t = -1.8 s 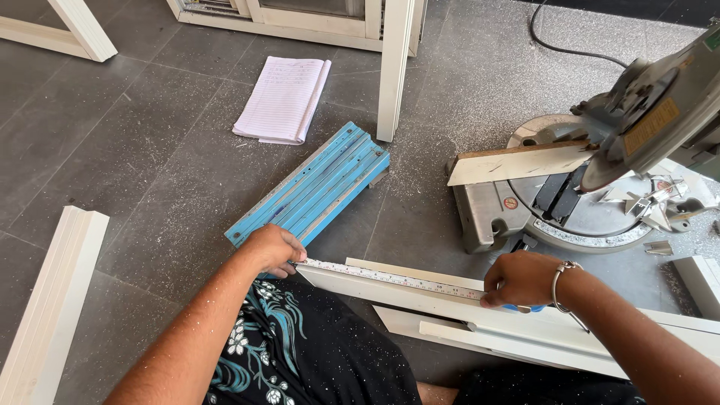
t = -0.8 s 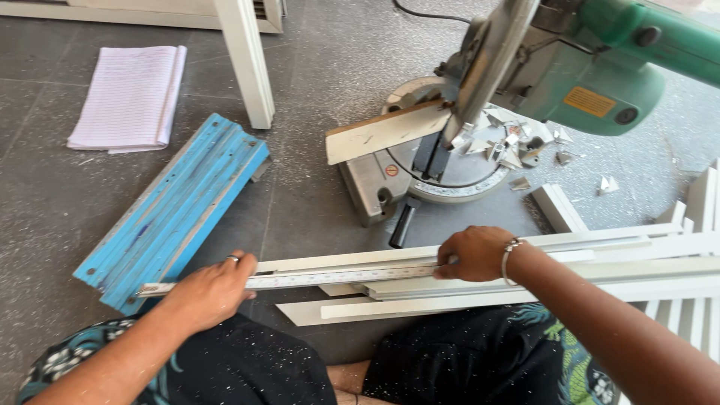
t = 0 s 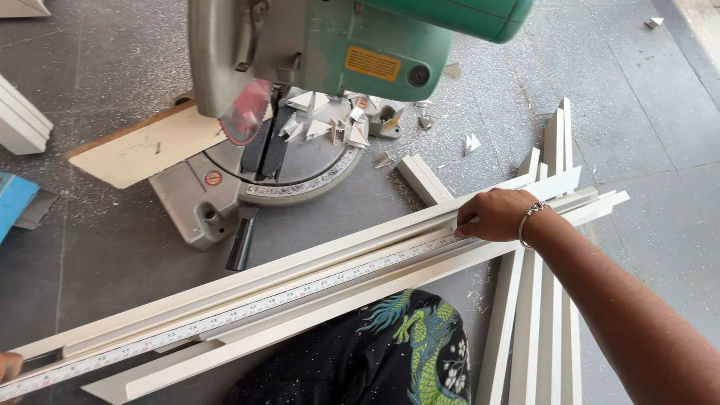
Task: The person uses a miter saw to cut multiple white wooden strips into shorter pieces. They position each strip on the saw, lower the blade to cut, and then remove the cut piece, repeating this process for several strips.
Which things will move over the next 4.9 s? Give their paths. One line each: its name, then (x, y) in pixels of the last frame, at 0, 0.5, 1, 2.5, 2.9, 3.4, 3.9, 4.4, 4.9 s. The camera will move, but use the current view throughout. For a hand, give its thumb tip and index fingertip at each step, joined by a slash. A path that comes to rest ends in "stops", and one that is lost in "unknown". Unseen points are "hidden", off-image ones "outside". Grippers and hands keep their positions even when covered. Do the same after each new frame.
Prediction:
blue tape measure: (470, 230) (470, 232) (470, 232) (68, 352) outside outside outside outside hidden
right hand: (457, 235)/(466, 230) (463, 233)/(469, 229) (463, 232)/(468, 230) (39, 322)/(103, 294) outside outside outside outside/(20, 276) (135, 239)/(153, 221)

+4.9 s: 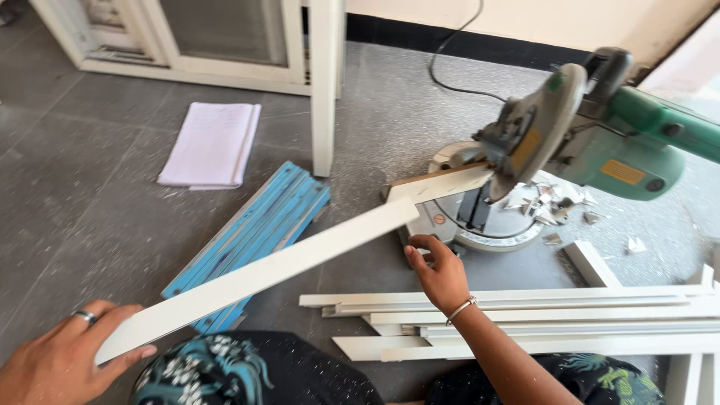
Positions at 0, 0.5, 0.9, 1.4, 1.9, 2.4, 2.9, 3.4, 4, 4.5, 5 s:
green and grey miter saw: (557, 141) (557, 141) (557, 141) (557, 141) (557, 141) (582, 136) (582, 135) (582, 136) (582, 134) (566, 152) (559, 159)
white strip with small hole: (264, 273) (306, 236) (327, 229) (314, 236) (322, 236) (330, 233) (332, 233) (332, 233) (333, 233) (323, 235) (320, 237)
left hand: (150, 351)/(136, 313) (304, 258)/(294, 228) (324, 251)/(307, 225) (375, 242)/(360, 210) (389, 235)/(376, 204) stops
right hand: (408, 248)/(410, 240) (484, 247)/(488, 244) (505, 234)/(504, 221) (538, 214)/(553, 194) (681, 173)/outside (646, 154)/(691, 134) (669, 148)/(693, 112) (672, 152)/(690, 117) (677, 146)/(695, 109) (649, 197)/(667, 159) (630, 214)/(651, 175)

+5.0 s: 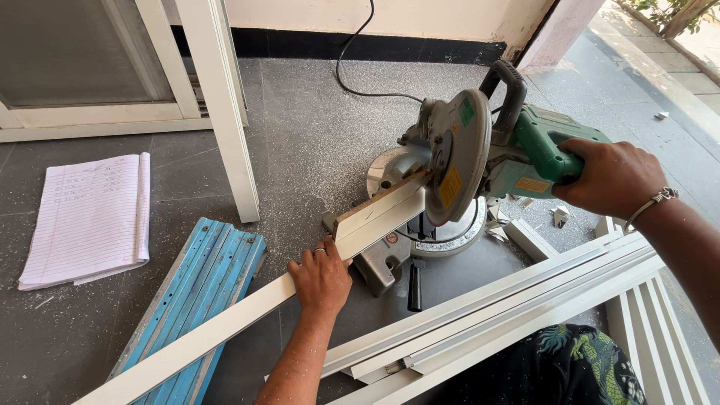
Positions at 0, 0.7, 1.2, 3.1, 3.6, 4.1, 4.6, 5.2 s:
green and grey miter saw: (489, 158) (488, 159) (485, 162) (504, 134) (504, 135) (501, 132) (502, 134) (499, 141)
white strip with small hole: (270, 297) (265, 299) (266, 298) (49, 365) (212, 311) (265, 306) (269, 296) (268, 296)
left hand: (347, 261)/(325, 237) (347, 262)/(325, 237) (346, 263)/(326, 238) (56, 262)/outside (205, 311)/(210, 309) (349, 286)/(319, 262) (350, 261)/(325, 242) (352, 261)/(325, 241)
right hand: (557, 195)/(564, 155) (555, 198)/(563, 159) (549, 208)/(557, 172) (566, 142)/(566, 110) (566, 142)/(565, 112) (573, 142)/(573, 111) (582, 145)/(581, 111) (581, 156)/(583, 122)

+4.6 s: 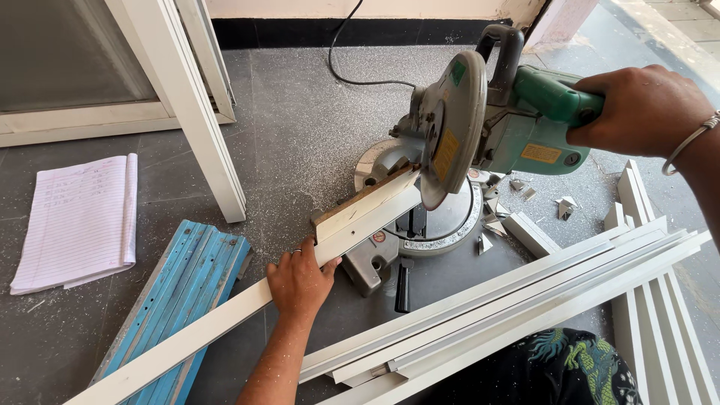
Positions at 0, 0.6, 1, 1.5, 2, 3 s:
green and grey miter saw: (489, 129) (490, 136) (489, 133) (479, 149) (480, 153) (471, 161)
right hand: (579, 139)/(580, 100) (578, 150)/(582, 112) (572, 147)/(574, 111) (553, 188)/(560, 148) (551, 193)/(560, 155) (538, 211)/(548, 173)

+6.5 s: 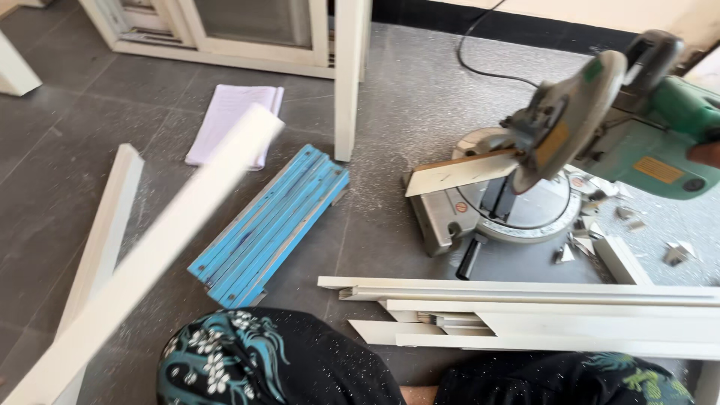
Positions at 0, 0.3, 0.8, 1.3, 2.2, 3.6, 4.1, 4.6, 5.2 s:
green and grey miter saw: hidden (600, 135) (605, 138) (607, 143) (611, 145) (606, 149) (599, 157) (600, 156) (591, 160)
plain white strip: (152, 250) (275, 255) (314, 224) (327, 227) stops
left hand: (88, 359)/(43, 358) (174, 302)/(150, 288) (299, 233)/(279, 208) (396, 224)/(389, 196) (417, 220)/(402, 196) stops

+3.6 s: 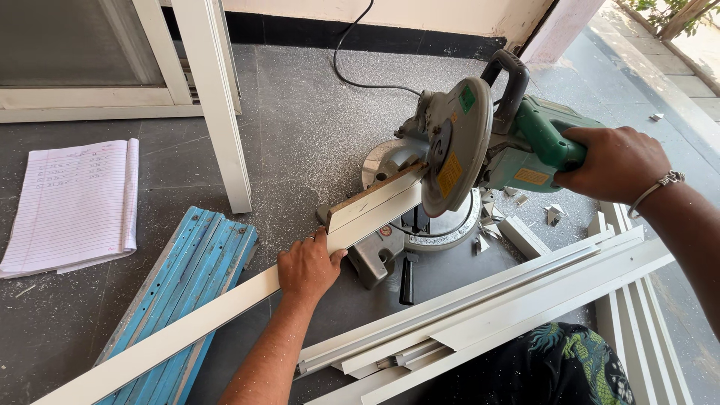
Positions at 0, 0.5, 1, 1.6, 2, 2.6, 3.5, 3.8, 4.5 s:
green and grey miter saw: (489, 149) (486, 156) (486, 155) (481, 160) (477, 162) (481, 152) (490, 135) stops
plain white strip: (253, 291) (254, 290) (251, 293) (252, 293) (251, 293) (251, 291) (53, 308) (192, 298) (242, 294)
left hand: (343, 254)/(320, 231) (342, 255)/(319, 234) (343, 255)/(321, 233) (342, 255)/(320, 233) (342, 255)/(320, 234) (328, 263)/(312, 230) outside (190, 296)/(195, 295) (328, 260)/(307, 233)
right hand: (559, 183)/(562, 143) (550, 192)/(560, 158) (552, 195)/(562, 162) (542, 208)/(552, 176) (539, 210)/(548, 179) (545, 187)/(551, 161) (549, 154)/(552, 135) (551, 154)/(554, 133) (560, 159)/(560, 128)

